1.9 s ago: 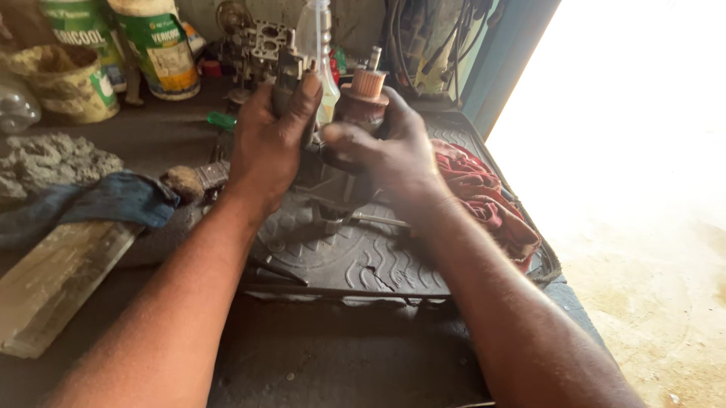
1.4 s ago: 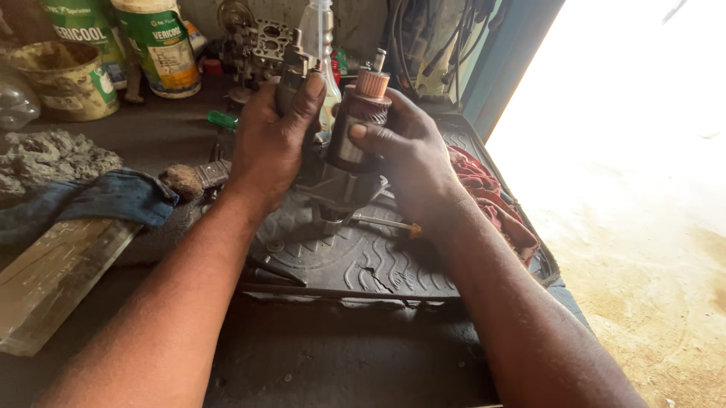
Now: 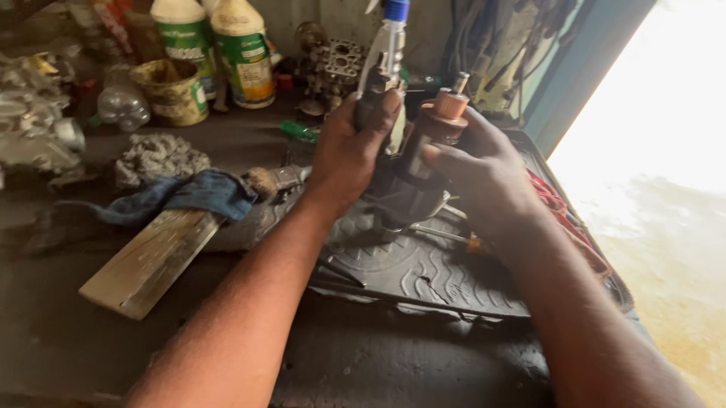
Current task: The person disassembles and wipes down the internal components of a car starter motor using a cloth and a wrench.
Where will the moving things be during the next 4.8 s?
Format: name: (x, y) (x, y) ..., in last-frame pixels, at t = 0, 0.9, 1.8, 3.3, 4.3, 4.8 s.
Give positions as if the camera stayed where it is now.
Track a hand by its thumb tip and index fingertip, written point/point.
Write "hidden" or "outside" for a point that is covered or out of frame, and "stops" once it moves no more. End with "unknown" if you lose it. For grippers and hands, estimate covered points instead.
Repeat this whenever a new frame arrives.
red cloth: (556, 215) (556, 215) (511, 218) (466, 228) (451, 164) (440, 162)
left hand: (397, 101)/(394, 116) (397, 108)/(397, 112) (374, 89)/(392, 117) (378, 97)/(394, 122) (399, 104)/(407, 121) (391, 98)/(394, 130)
right hand: (415, 149)/(428, 107) (423, 151)/(436, 112) (471, 197)/(508, 151) (484, 185)/(471, 168) (457, 134)/(435, 104) (463, 112)/(445, 102)

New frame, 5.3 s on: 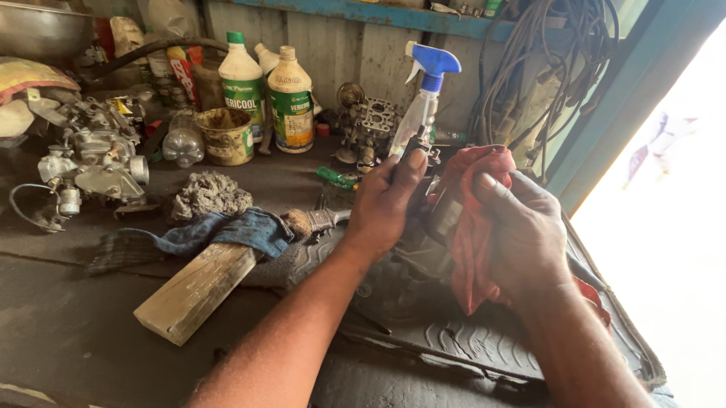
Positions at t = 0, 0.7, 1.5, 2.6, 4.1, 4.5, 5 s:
starter motor with exposed armature: (433, 218) (433, 218) (431, 216) hidden (446, 235) (441, 231) (436, 215)
red cloth: (474, 221) (485, 227) (472, 215) (452, 195) (478, 260) (471, 254) (477, 235)
left hand: (418, 155)/(424, 180) (408, 152)/(413, 182) (420, 158)/(419, 186) (401, 157)/(413, 175) (427, 180)/(434, 170) (416, 168)/(430, 182) (415, 160)/(416, 177)
right hand: (485, 177)/(471, 158) (510, 182)/(492, 164) (435, 195)/(454, 189) (379, 260)/(416, 212) (481, 253)/(450, 195) (444, 248)/(442, 204) (433, 214)/(473, 193)

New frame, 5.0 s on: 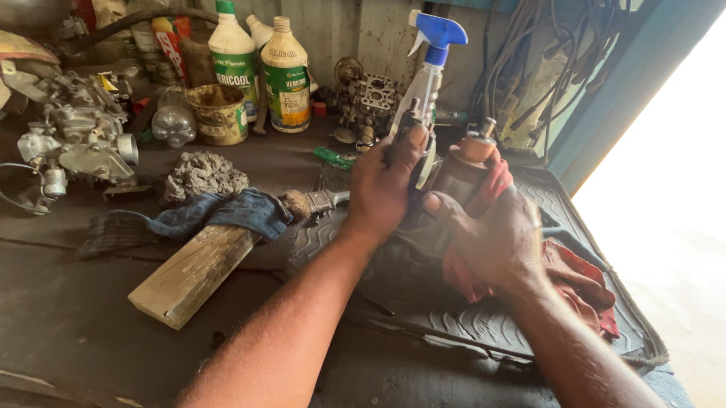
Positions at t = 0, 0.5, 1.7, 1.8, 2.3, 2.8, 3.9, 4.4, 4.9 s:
starter motor with exposed armature: (440, 195) (416, 176) (444, 204) (446, 209) (431, 210) (417, 210) (410, 203) (398, 191) (410, 197)
red cloth: (482, 215) (436, 181) (513, 230) (498, 247) (473, 243) (476, 220) (468, 218) (459, 222) (465, 236)
left hand: (420, 136)/(420, 155) (415, 134)/(412, 157) (432, 160)/(432, 154) (440, 164)/(438, 158) (422, 148)/(409, 138) (407, 138)/(433, 148) (398, 146)/(424, 150) (377, 137)/(409, 152) (390, 131)/(417, 143)
right hand: (438, 194)/(479, 172) (404, 230)/(419, 182) (531, 199)/(521, 181) (513, 210)/(503, 170) (433, 266)/(459, 249) (491, 222)/(473, 209) (462, 219)/(451, 222) (437, 251)/(441, 234) (455, 251)/(451, 243)

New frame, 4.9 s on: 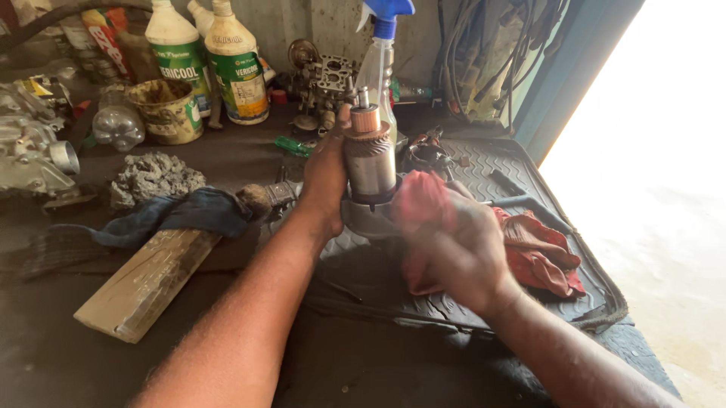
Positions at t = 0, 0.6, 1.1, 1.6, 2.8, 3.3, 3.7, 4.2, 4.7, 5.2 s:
starter motor with exposed armature: (370, 179) (367, 173) (377, 172) (381, 170) (381, 157) (399, 157) (404, 155) (399, 154) (397, 158) (403, 165)
red cloth: (423, 215) (417, 215) (416, 213) (436, 223) (410, 208) (401, 220) (413, 219) (418, 210) (417, 209) (515, 187)
left hand: (340, 111)/(372, 122) (335, 115)/(367, 119) (347, 106)/(349, 120) (372, 130)/(356, 125) (381, 131)/(353, 119) (407, 129)/(371, 126) (411, 131)/(376, 125) (401, 124)/(366, 121) (407, 128)/(368, 124) (412, 143)/(399, 129)
right hand: (414, 232)/(409, 224) (401, 240)/(412, 216) (398, 231)/(411, 207) (431, 208)/(432, 193) (409, 227)/(390, 203) (400, 229)/(391, 207) (395, 210)/(396, 180) (391, 227)/(392, 190) (424, 208)/(405, 192) (576, 146)/(569, 134)

